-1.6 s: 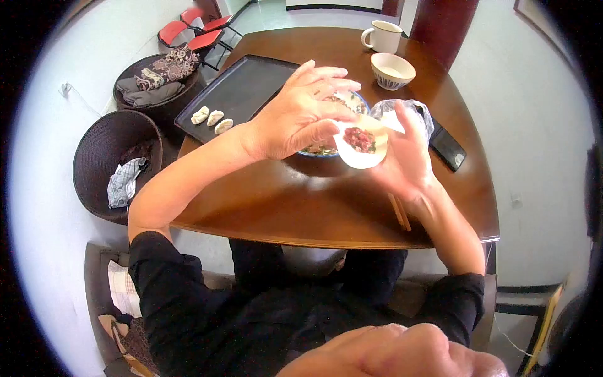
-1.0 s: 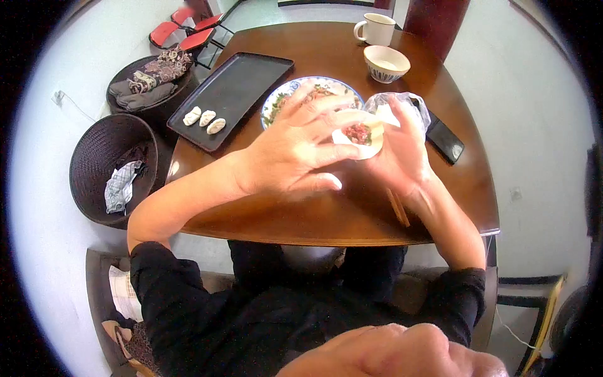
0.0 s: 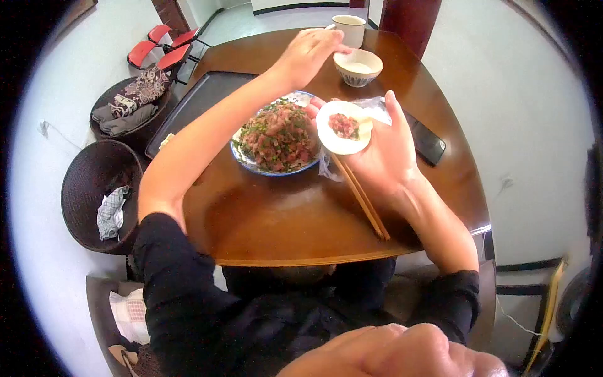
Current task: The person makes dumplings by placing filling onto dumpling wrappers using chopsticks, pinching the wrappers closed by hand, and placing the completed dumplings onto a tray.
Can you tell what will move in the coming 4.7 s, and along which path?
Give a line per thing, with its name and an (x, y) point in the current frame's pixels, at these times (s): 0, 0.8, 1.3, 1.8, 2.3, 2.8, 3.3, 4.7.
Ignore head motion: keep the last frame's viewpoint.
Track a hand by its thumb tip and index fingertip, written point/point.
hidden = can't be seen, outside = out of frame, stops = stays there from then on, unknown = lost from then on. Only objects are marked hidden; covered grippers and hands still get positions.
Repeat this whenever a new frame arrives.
filled dumpling wrapper: (344, 127) (360, 125) (338, 133) (323, 141) (319, 147) (309, 147) (307, 143) (227, 152)
left hand: (340, 42)/(349, 47) (358, 182)/(367, 139) (326, 146)/(325, 139) (307, 134)/(306, 127) (309, 137)/(308, 130) (301, 140)/(300, 108) (287, 155)/(287, 142) (228, 161)/(240, 148)
right hand: (391, 90)/(326, 100) (387, 92)/(332, 101) (362, 104)/(322, 107) (313, 154)/(297, 124) (314, 158)/(304, 123) (306, 154)/(303, 141) (325, 140)/(309, 130) (243, 154)/(239, 146)

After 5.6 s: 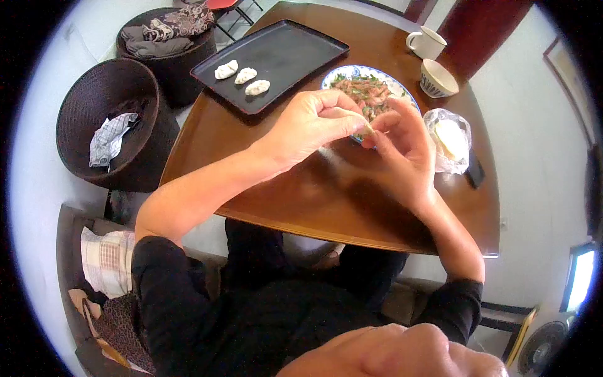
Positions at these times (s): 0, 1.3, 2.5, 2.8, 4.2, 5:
filled dumpling wrapper: (360, 124) (363, 132) (360, 131) (362, 129) (366, 137) (368, 142)
left hand: (365, 124)/(362, 123) (361, 131)/(356, 126) (363, 133)/(366, 127) (363, 126)/(366, 116) (365, 133)/(366, 128) (365, 139)/(370, 131)
right hand: (373, 137)/(384, 99) (367, 141)/(388, 102) (373, 137)/(395, 102) (377, 136)/(402, 101) (376, 138)/(391, 116) (376, 141)/(382, 127)

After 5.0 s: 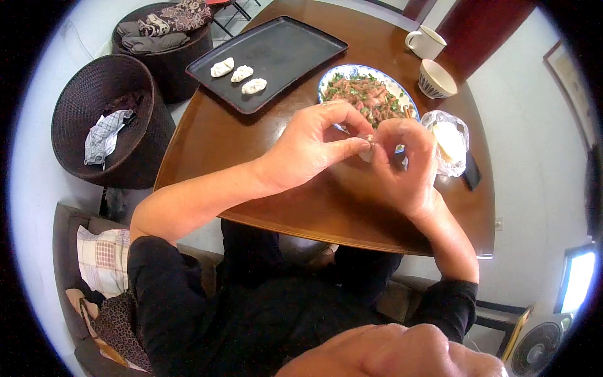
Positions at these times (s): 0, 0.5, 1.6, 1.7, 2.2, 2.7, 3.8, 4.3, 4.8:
filled dumpling wrapper: (367, 149) (366, 125) (308, 63) (293, 52) (267, 68) (276, 60) stops
left hand: (363, 143)/(368, 135) (350, 111)/(353, 110) (310, 69)/(309, 58) (296, 59)/(292, 49) (277, 66)/(276, 58) (273, 66)/(279, 60) (456, 128)/(451, 120) (457, 122)/(452, 113) (466, 130)/(470, 120)
right hand: (374, 145)/(381, 132) (373, 136)/(400, 96) (402, 132)/(401, 109) (402, 134)/(399, 116) (408, 134)/(404, 123) (451, 126)/(448, 113) (532, 137)/(525, 126) (519, 131)/(510, 123) (476, 133)/(457, 129)

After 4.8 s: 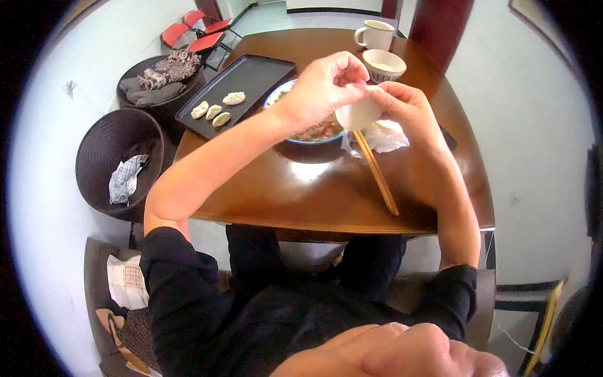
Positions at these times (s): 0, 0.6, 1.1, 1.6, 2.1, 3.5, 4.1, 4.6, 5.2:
round dumpling wrapper: (358, 110) (274, 149) (226, 104) (227, 118) (247, 136) (264, 149) (267, 147) (264, 147) (263, 144)
pair of wooden chopsticks: (375, 170) (375, 170) (375, 170) (356, 106) (342, 105) (331, 124) (349, 111) (324, 135) (331, 131)
left hand: (364, 93)/(367, 82) (299, 141)/(315, 109) (241, 93)/(262, 85) (238, 110)/(259, 104) (256, 137)/(275, 130) (259, 153)/(284, 148) (260, 153)/(288, 144) (260, 153)/(285, 142) (262, 145)/(282, 139)
right hand: (374, 91)/(365, 96) (299, 127)/(294, 117) (389, 165)/(363, 159) (352, 100)/(343, 97) (337, 94)/(331, 91) (324, 123)/(317, 116) (345, 99)/(342, 100) (318, 133)/(316, 132) (323, 131)/(316, 124)

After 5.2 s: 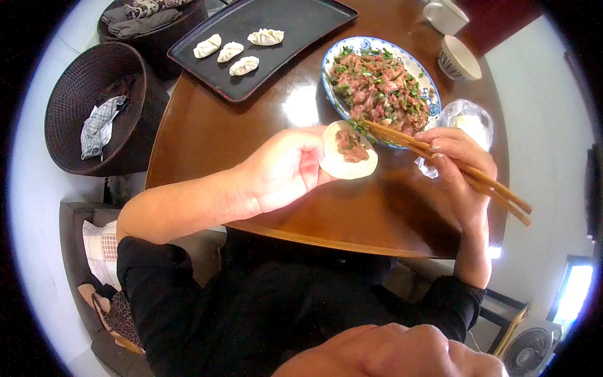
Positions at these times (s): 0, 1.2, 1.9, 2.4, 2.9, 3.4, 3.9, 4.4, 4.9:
round dumpling wrapper: (348, 151) (350, 158) (351, 157) (347, 160) (351, 160) (352, 151) (352, 147) (420, 163) (505, 142)
pair of wooden chopsticks: (447, 165) (461, 156) (457, 161) (452, 166) (448, 150) (456, 170) (475, 158) (454, 198) (454, 198)
left hand: (332, 141)/(359, 134) (332, 155)/(359, 141) (331, 155)/(362, 141) (332, 149)/(362, 141) (326, 161)/(370, 139) (324, 153)/(365, 129) (321, 148)/(363, 128) (389, 166)/(431, 126) (525, 130)/(526, 102)
right hand: (433, 156)/(431, 146) (452, 143)/(446, 134) (451, 152)/(445, 148) (462, 167)/(455, 151) (476, 131)/(460, 127) (474, 176)/(468, 161) (462, 137)/(461, 130) (493, 138)/(491, 108) (532, 131)/(512, 103)

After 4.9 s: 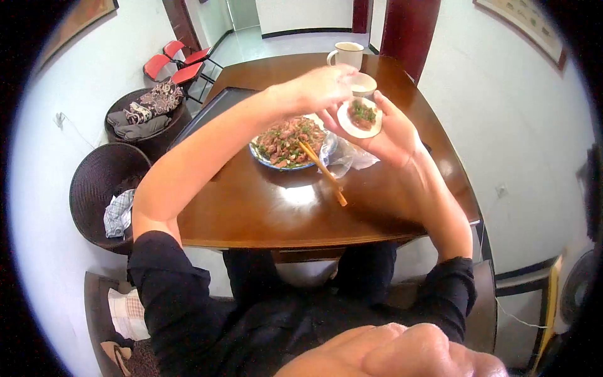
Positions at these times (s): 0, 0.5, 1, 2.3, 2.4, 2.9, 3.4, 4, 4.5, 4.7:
round dumpling wrapper: (360, 117) (408, 94) (402, 99) (394, 101) (394, 101) (393, 106) (403, 102) (400, 105) stops
left hand: (343, 98)/(358, 79) (372, 89)/(364, 81) (382, 74)/(388, 71) (367, 88)/(365, 79) (365, 86)/(366, 72) (407, 87)/(402, 89) (410, 133)/(412, 108) (383, 124)/(398, 113) (380, 117)/(394, 114) (383, 115)/(394, 112)
right hand: (380, 92)/(344, 90) (438, 88)/(403, 73) (431, 87)/(397, 78) (422, 83)/(381, 81) (423, 83)/(381, 82) (422, 85)/(383, 83) stops

